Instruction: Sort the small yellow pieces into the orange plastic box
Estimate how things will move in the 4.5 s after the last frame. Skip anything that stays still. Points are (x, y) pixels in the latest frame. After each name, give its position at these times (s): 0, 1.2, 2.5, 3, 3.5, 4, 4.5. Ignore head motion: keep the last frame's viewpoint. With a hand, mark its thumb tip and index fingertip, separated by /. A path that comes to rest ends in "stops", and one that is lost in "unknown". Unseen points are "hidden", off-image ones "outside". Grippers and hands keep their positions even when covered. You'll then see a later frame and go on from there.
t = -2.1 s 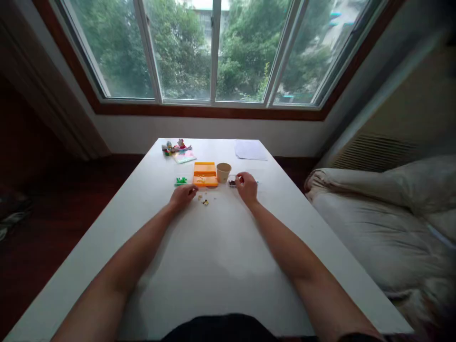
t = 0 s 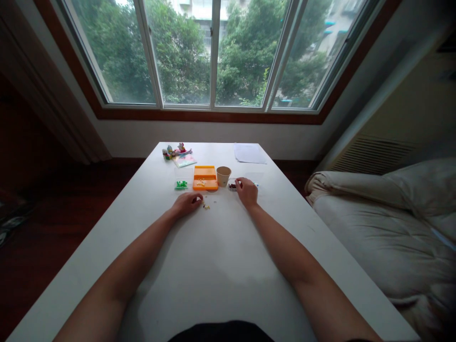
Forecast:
small dark brown piece: (204, 205) (204, 205) (236, 184) hidden hidden hidden hidden
left hand: (201, 201)/(202, 200) (197, 197)/(198, 197) (196, 200)/(199, 200) (197, 200)/(199, 200) (197, 195)/(198, 195) (198, 191)/(197, 190) (197, 182)/(196, 182)
right hand: (237, 181)/(236, 181) (208, 206)/(206, 206) (237, 184)/(237, 183) (226, 191)/(223, 191) (221, 198)/(218, 198) stops

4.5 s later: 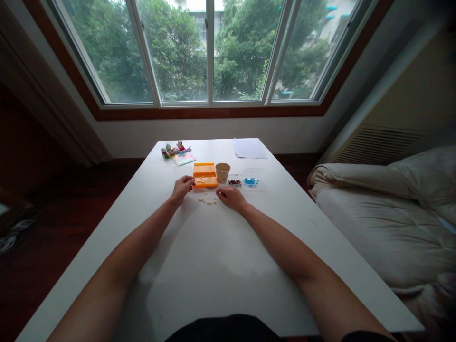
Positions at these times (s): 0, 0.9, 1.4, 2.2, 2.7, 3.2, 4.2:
left hand: (196, 180)/(195, 180) (196, 183)/(198, 182) (202, 193)/(207, 192) (200, 199)/(208, 197) (201, 199)/(206, 198) stops

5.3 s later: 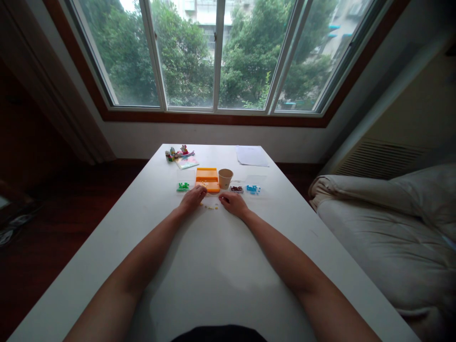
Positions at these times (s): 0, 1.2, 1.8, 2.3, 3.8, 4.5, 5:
left hand: (205, 194)/(207, 194) (199, 193)/(202, 192) (199, 191)/(202, 190) (200, 189)/(201, 188) (199, 186)/(199, 184) (206, 200)/(208, 200) (207, 208)/(209, 206)

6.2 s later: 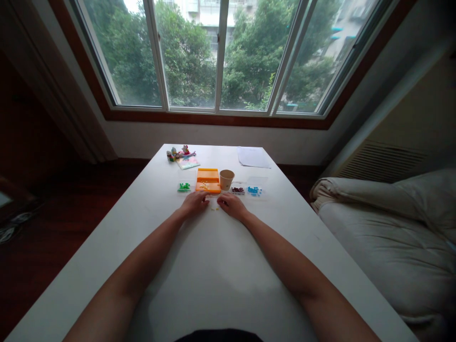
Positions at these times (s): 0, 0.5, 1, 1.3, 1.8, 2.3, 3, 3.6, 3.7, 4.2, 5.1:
left hand: (208, 202)/(211, 196) (206, 199)/(211, 198) (206, 203)/(209, 203) (210, 204)/(213, 204) (210, 208)/(220, 208) (210, 209)/(219, 208) (213, 209)/(216, 210) (214, 209)/(216, 210) (214, 208)/(215, 210) (210, 208)/(212, 210) (209, 206)/(210, 209)
right hand: (221, 203)/(219, 204) (221, 203)/(219, 204) (218, 204)/(218, 204) (222, 198)/(220, 199) (224, 196)/(222, 196) (223, 197)/(221, 197) (225, 195)/(223, 196) (225, 196)/(223, 196) (225, 196)/(222, 196) (225, 196)/(222, 196) (222, 199)/(219, 199)

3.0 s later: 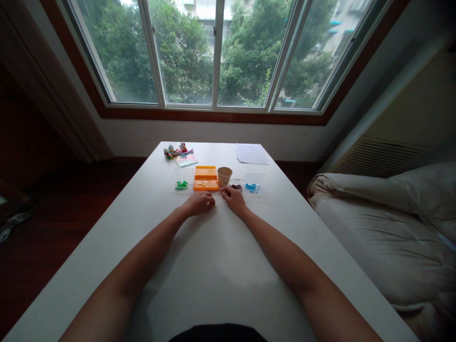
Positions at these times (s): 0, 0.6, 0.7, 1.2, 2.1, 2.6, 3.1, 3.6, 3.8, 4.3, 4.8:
left hand: (210, 206)/(214, 207) (211, 206)/(214, 207) (212, 205)/(212, 207) (208, 205)/(210, 207) (206, 203)/(207, 206) (208, 203)/(210, 206) (209, 202)/(210, 205) (210, 202)/(211, 205) (209, 202)/(212, 205) (208, 202)/(211, 204) (207, 189)/(210, 189)

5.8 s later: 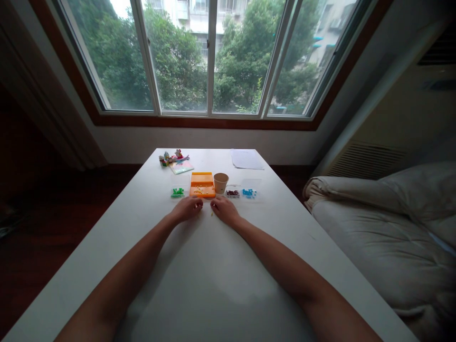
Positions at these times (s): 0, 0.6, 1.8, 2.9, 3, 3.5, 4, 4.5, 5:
small yellow piece: (212, 214) (212, 214) (211, 211) (213, 198) (213, 198) hidden hidden hidden hidden
left hand: (200, 208)/(202, 208) (197, 215)/(200, 217) (198, 212)/(198, 212) (198, 212)/(199, 212) (198, 211)/(199, 211) (198, 211)/(199, 210) (195, 208)/(198, 209) (189, 206)/(192, 206) (191, 207)/(192, 207)
right hand: (213, 207)/(212, 207) (209, 193)/(206, 190) (213, 211)/(212, 211) (213, 199)/(213, 197) (213, 199)/(213, 197) (213, 197)/(213, 189) (205, 208)/(203, 207) (199, 209)/(195, 207) (201, 208)/(198, 208)

